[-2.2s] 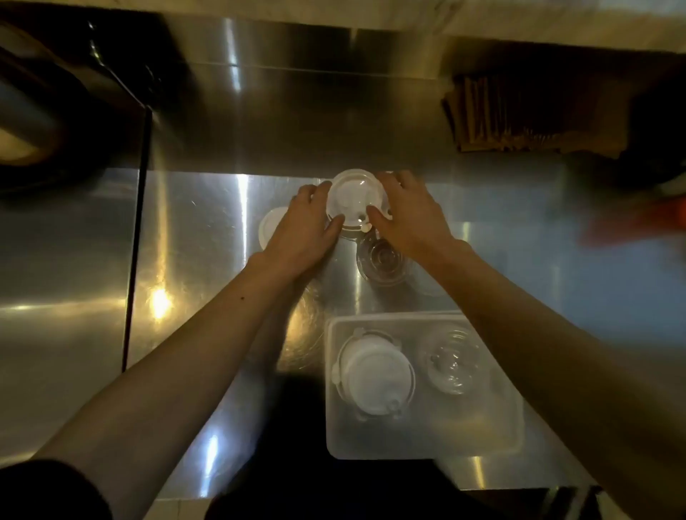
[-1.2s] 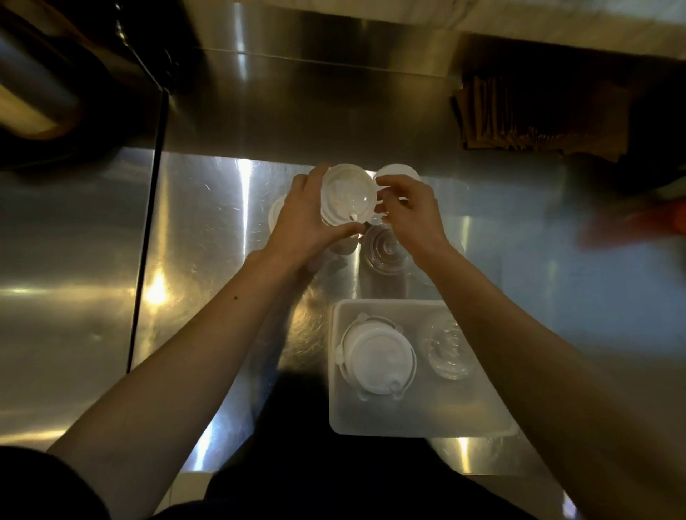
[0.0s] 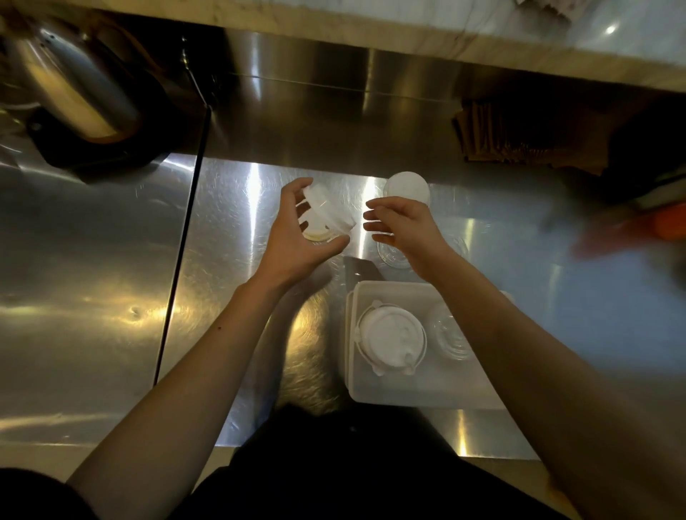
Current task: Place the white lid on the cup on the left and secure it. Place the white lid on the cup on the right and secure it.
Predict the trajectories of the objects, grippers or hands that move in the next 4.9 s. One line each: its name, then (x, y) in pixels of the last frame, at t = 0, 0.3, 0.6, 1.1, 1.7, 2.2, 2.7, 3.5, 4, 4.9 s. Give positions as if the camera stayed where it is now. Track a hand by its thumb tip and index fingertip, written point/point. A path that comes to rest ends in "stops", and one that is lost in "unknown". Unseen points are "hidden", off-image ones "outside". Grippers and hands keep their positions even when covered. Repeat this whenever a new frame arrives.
white plastic cup lid: (326, 212) (336, 216) (335, 220) (325, 230) (320, 220) (320, 217) (321, 217) (325, 222) stops
left hand: (350, 237)/(311, 181) (353, 249)/(318, 191) (348, 250)/(320, 196) (331, 252)/(303, 212) (325, 231)/(300, 200) (327, 227)/(300, 201) (331, 231)/(301, 205) (338, 237)/(306, 206) (338, 230)/(313, 200) (388, 190)/(381, 179)
right hand: (378, 205)/(367, 203) (367, 210)/(358, 207) (366, 207)/(359, 205) (350, 226)/(348, 214) (336, 215)/(344, 210) (336, 208)/(340, 202) (337, 206)/(339, 202) (341, 217)/(341, 210) (368, 213)/(371, 203) (427, 195)/(434, 191)

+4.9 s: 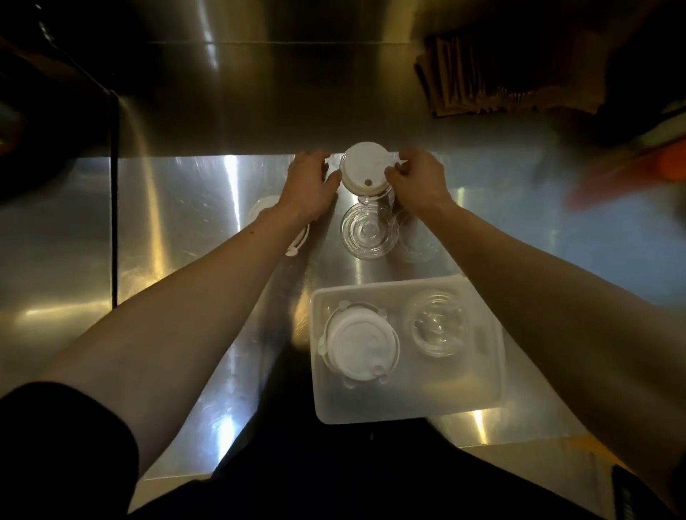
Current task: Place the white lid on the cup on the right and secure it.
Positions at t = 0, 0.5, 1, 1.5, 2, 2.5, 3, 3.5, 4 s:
white plastic cup lid: (367, 167) (362, 165) (353, 150) (309, 168) (280, 194) (277, 217) (276, 220) stops
left hand: (340, 170)/(333, 156) (347, 163)/(345, 152) (329, 151)/(325, 135) (287, 177)/(271, 151) (256, 210)/(242, 194) (255, 230)/(241, 213) (258, 235)/(245, 222) (265, 237)/(248, 229) (256, 236)/(244, 219)
right hand: (389, 169)/(399, 161) (382, 169)/(383, 164) (377, 156)/(379, 144) (337, 164)/(337, 151) (298, 188)/(301, 173) (298, 208)/(297, 194) (296, 206)/(291, 194) (291, 209)/(282, 191) (290, 218)/(288, 200)

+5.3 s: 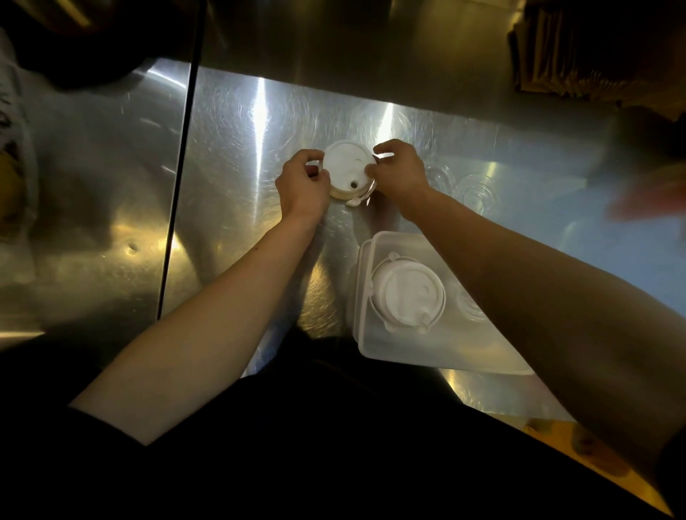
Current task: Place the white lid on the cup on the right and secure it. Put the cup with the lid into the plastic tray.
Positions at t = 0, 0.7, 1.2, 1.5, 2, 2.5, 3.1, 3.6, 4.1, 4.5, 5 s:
white plastic cup lid: (347, 167) (353, 165) (367, 168) (389, 189) (429, 233) (420, 266) (413, 284) (414, 291) stops
left hand: (321, 172)/(321, 156) (327, 166)/(320, 150) (336, 166)/(332, 148) (361, 186)/(356, 166) (400, 238)/(391, 216) (395, 281)/(386, 260) (397, 305)/(382, 278) (400, 316)/(392, 294) (399, 321)/(398, 304) (395, 317)/(391, 312) (399, 305)/(390, 285)
right hand: (369, 172)/(374, 154) (374, 170)/(378, 160) (393, 172)/(397, 162) (419, 195)/(426, 184) (460, 233)/(464, 221) (449, 268)/(450, 251) (445, 279)/(443, 263) (443, 281)/(438, 265) (441, 279)/(437, 263) (440, 286)/(440, 274) (439, 292)/(442, 284)

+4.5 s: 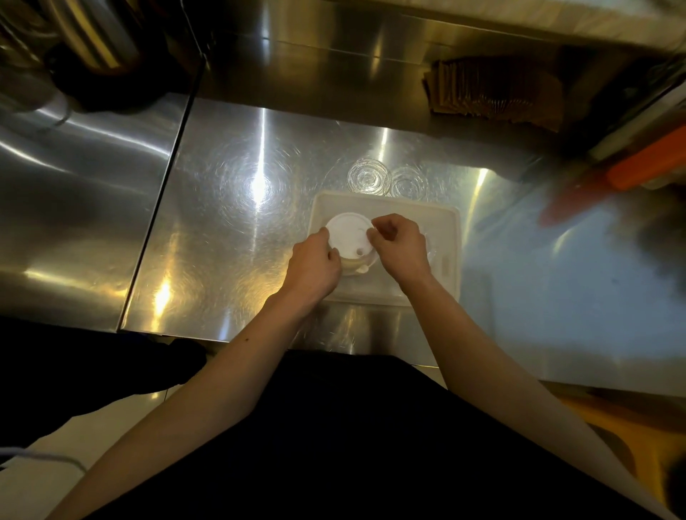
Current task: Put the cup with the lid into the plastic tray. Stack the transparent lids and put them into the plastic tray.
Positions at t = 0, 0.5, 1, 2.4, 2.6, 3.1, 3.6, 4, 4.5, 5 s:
clear plastic lid: (406, 183) (406, 183) (406, 183) (406, 183) (406, 183) (406, 183) (406, 183) (408, 187) (409, 187) (390, 184)
left hand: (332, 248)/(331, 249) (336, 239)/(331, 229) (332, 239)/(330, 214) (333, 231)/(333, 209) (341, 214)/(342, 195) (376, 162)/(376, 147) (379, 168)/(377, 138) (376, 188)/(371, 151) (374, 188)/(365, 153) (371, 184)/(364, 156)
right hand: (372, 230)/(373, 224) (372, 235)/(375, 231) (374, 237)/(378, 237) (376, 231)/(381, 224) (386, 218)/(390, 209) (407, 173)/(412, 160) (402, 177)/(410, 152) (399, 186)/(408, 163) (399, 191)/(418, 170) (400, 183)/(409, 168)

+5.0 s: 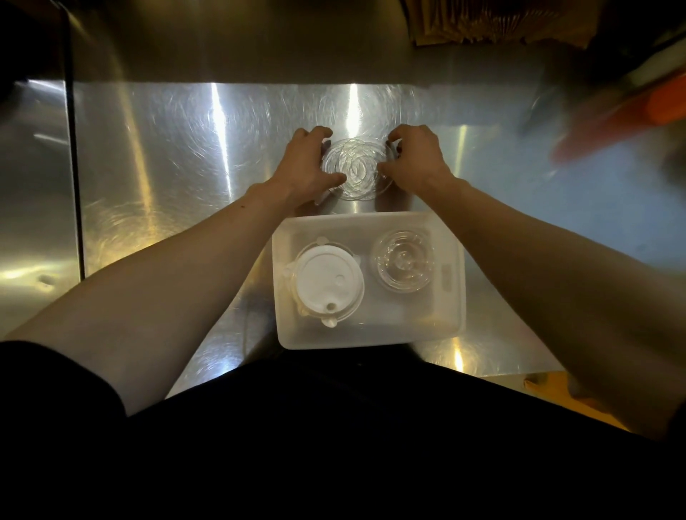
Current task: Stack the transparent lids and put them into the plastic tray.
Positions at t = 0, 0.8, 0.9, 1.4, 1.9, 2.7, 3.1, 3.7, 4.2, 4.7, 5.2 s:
clear plastic lid: (347, 168) (353, 168) (352, 168) (352, 169) (354, 169) (352, 160) (351, 156) (359, 161) (374, 186) (397, 222) (415, 251)
clear plastic lid: (368, 169) (354, 168) (353, 168) (353, 169) (354, 169) (352, 160) (351, 156) (359, 161) (374, 185) (397, 221) (414, 249)
left hand: (344, 179)/(328, 136) (328, 168)/(320, 157) (328, 169)/(320, 157) (331, 175)/(323, 159) (335, 171)/(324, 159) (335, 163)/(325, 150) (333, 159)/(324, 142) (338, 167)/(332, 151) (349, 191)/(340, 174) (372, 213)/(362, 188) (379, 225)/(386, 208)
right hand: (380, 168)/(390, 142) (377, 166)/(380, 152) (374, 165)/(379, 152) (368, 170)/(380, 156) (379, 173)/(391, 170) (373, 165)/(381, 159) (373, 158)/(378, 147) (389, 163)/(387, 146) (404, 186)/(408, 170) (433, 213)/(437, 200) (450, 254)/(456, 244)

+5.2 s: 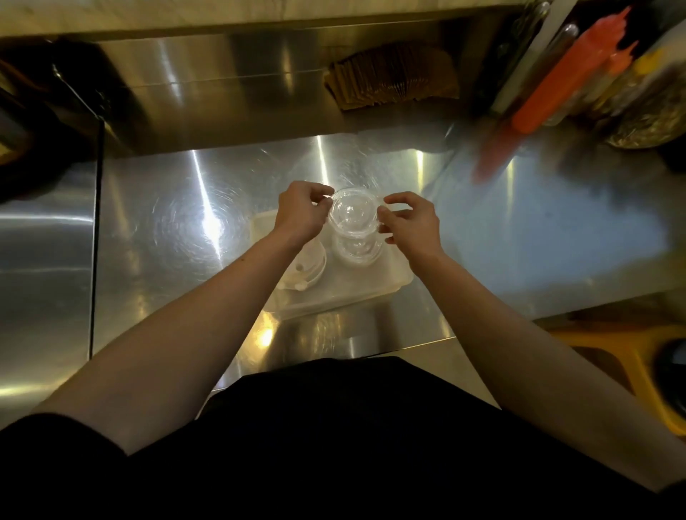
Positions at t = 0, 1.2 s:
clear plastic lid: (355, 212) (357, 236)
clear plastic lid: (355, 212) (357, 236)
left hand: (326, 200)/(330, 190) (328, 218)/(341, 208)
right hand: (381, 210)/(385, 204) (373, 253)/(381, 241)

